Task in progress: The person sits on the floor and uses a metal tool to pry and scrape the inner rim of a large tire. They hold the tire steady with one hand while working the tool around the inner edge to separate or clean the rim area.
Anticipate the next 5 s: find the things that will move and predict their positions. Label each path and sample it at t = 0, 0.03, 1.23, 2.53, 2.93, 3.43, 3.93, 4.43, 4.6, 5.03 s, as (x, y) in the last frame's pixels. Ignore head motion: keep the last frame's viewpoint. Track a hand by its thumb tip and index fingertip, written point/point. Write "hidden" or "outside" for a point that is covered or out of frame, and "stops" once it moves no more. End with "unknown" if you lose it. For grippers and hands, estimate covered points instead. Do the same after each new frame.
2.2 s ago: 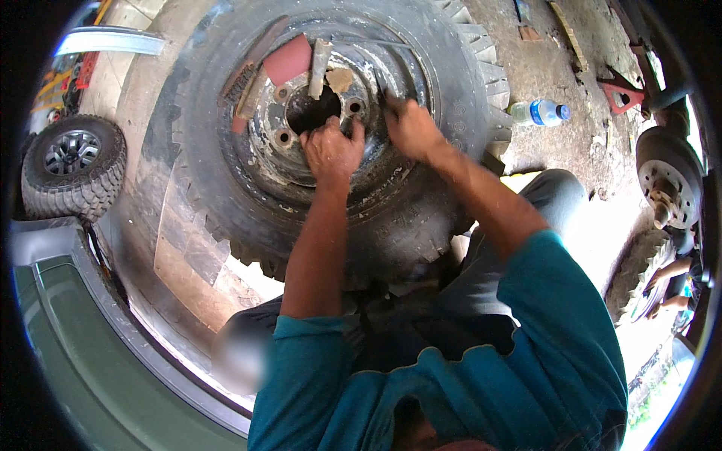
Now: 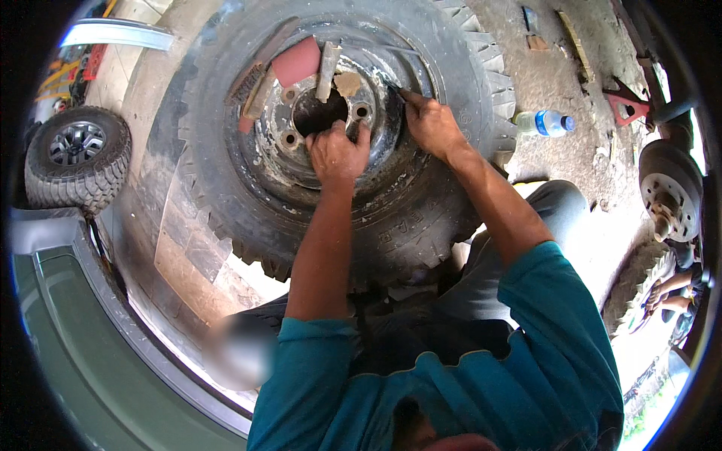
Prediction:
metal scraper blade: (398, 91) (398, 91) (399, 86) (397, 102) (401, 90) (395, 93) (399, 102) (394, 109) (397, 97) (394, 100)
right hand: (408, 106)/(405, 92) (408, 107)/(404, 93) (404, 101)/(402, 93) (403, 114)/(402, 101) (402, 109)/(399, 100) (400, 121)/(402, 110) (402, 123)/(403, 114) (397, 122)/(396, 104) (400, 128)/(401, 112) (398, 132)/(400, 111)

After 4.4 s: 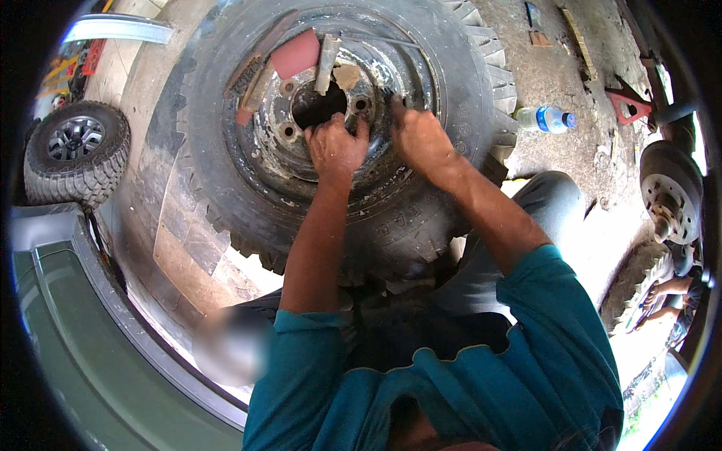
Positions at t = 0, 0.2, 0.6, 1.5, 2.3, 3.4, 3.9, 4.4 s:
metal scraper blade: (394, 101) (397, 90) (394, 93) (396, 95) (391, 98) (393, 82) (392, 82) (410, 83)
right hand: (396, 115)/(396, 97) (399, 121)/(401, 105) (397, 125)/(400, 104) (398, 126)/(399, 107) (397, 121)/(398, 93) (397, 109)/(396, 82) (393, 113)/(395, 80) (408, 98)/(411, 82)

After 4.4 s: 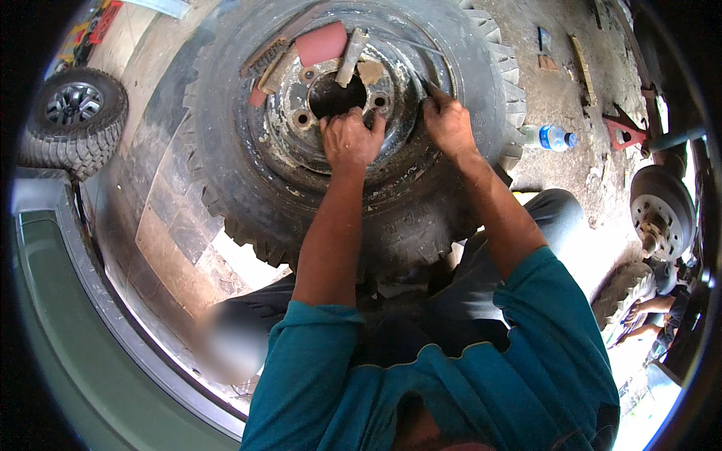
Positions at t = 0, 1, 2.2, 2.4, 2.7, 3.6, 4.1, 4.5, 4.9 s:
metal scraper blade: (426, 87) (453, 106) (459, 117) (460, 116) (463, 112) (433, 103) (420, 90) (416, 100) (417, 94)
left hand: (379, 113)/(359, 120) (359, 116)/(346, 104) (355, 117)/(337, 110) (357, 115)/(339, 107) (359, 111)/(345, 109) (368, 118)/(352, 117) (370, 120)/(352, 116) (369, 122)/(351, 122) (370, 123)/(351, 122)
right hand: (424, 101)/(427, 86) (451, 120)/(461, 109) (451, 122)/(464, 118) (453, 124)/(465, 118) (457, 126)/(475, 100) (445, 114)/(450, 106) (426, 111)/(424, 107) (418, 120)/(417, 111) (420, 121)/(418, 112)

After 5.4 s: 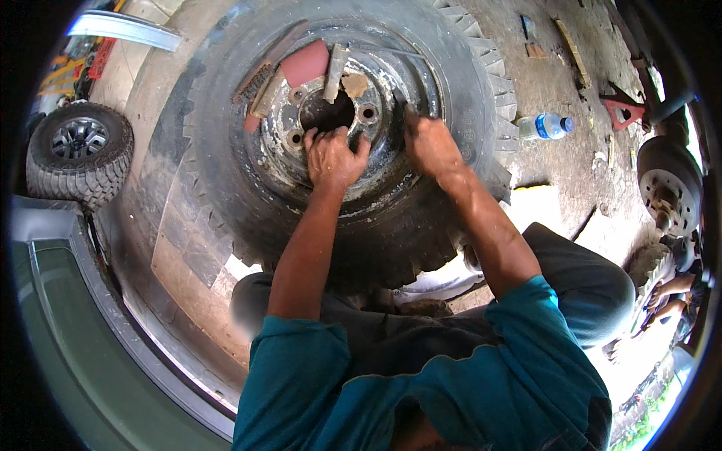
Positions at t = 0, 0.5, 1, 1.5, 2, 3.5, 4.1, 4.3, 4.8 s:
metal scraper blade: (404, 105) (404, 102) (406, 106) (407, 106) (409, 107) (404, 88) (403, 92) (398, 89) (408, 101)
right hand: (414, 132)/(410, 116) (412, 123)/(408, 111) (414, 133)/(411, 122) (414, 127)/(410, 120) (411, 126)/(409, 121) (406, 103)/(405, 99) (409, 103)/(407, 96) (406, 106)/(403, 99) (411, 114)/(408, 110)

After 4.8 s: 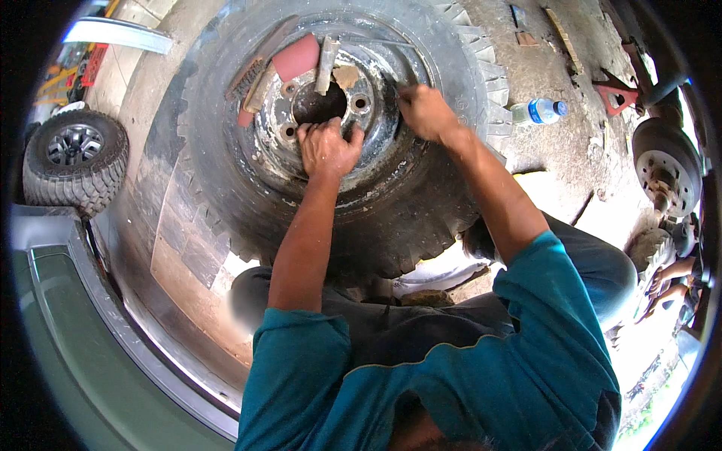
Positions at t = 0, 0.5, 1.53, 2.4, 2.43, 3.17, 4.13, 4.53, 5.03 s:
metal scraper blade: (399, 90) (400, 88) (393, 85) (392, 82) (398, 84) (402, 76) (405, 75) (395, 84) (399, 94)
right hand: (402, 103)/(399, 99) (405, 104)/(407, 91) (402, 104)/(403, 86) (400, 98)/(407, 73) (399, 98)/(406, 73) (396, 101)/(402, 82) (398, 102)/(402, 82) (398, 105)/(402, 84) (400, 111)/(405, 107)

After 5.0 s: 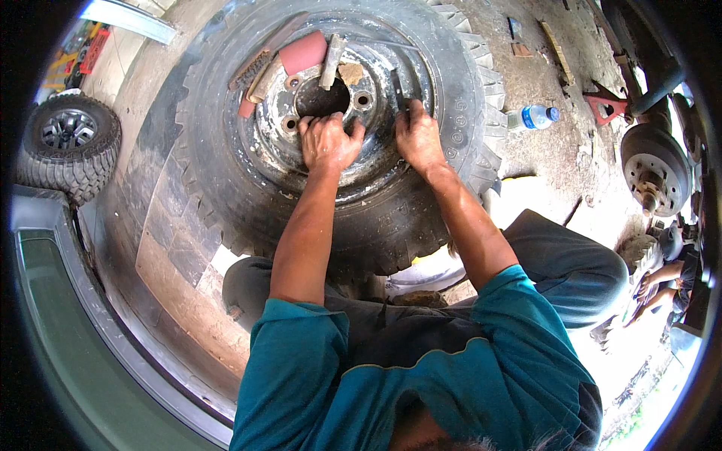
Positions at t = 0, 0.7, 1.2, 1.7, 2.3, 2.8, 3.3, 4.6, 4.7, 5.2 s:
metal scraper blade: (400, 95) (398, 87) (407, 85) (407, 95) (402, 93) (409, 78) (405, 94) (413, 82) (409, 90) (414, 73)
right hand: (401, 110)/(406, 108) (407, 96)/(401, 88) (422, 103)/(415, 90) (435, 115)/(424, 92) (430, 114)/(419, 92) (430, 110)/(422, 88) (425, 116)/(417, 96) (427, 108)/(427, 102) (430, 109)/(424, 95) (440, 110)/(425, 83)

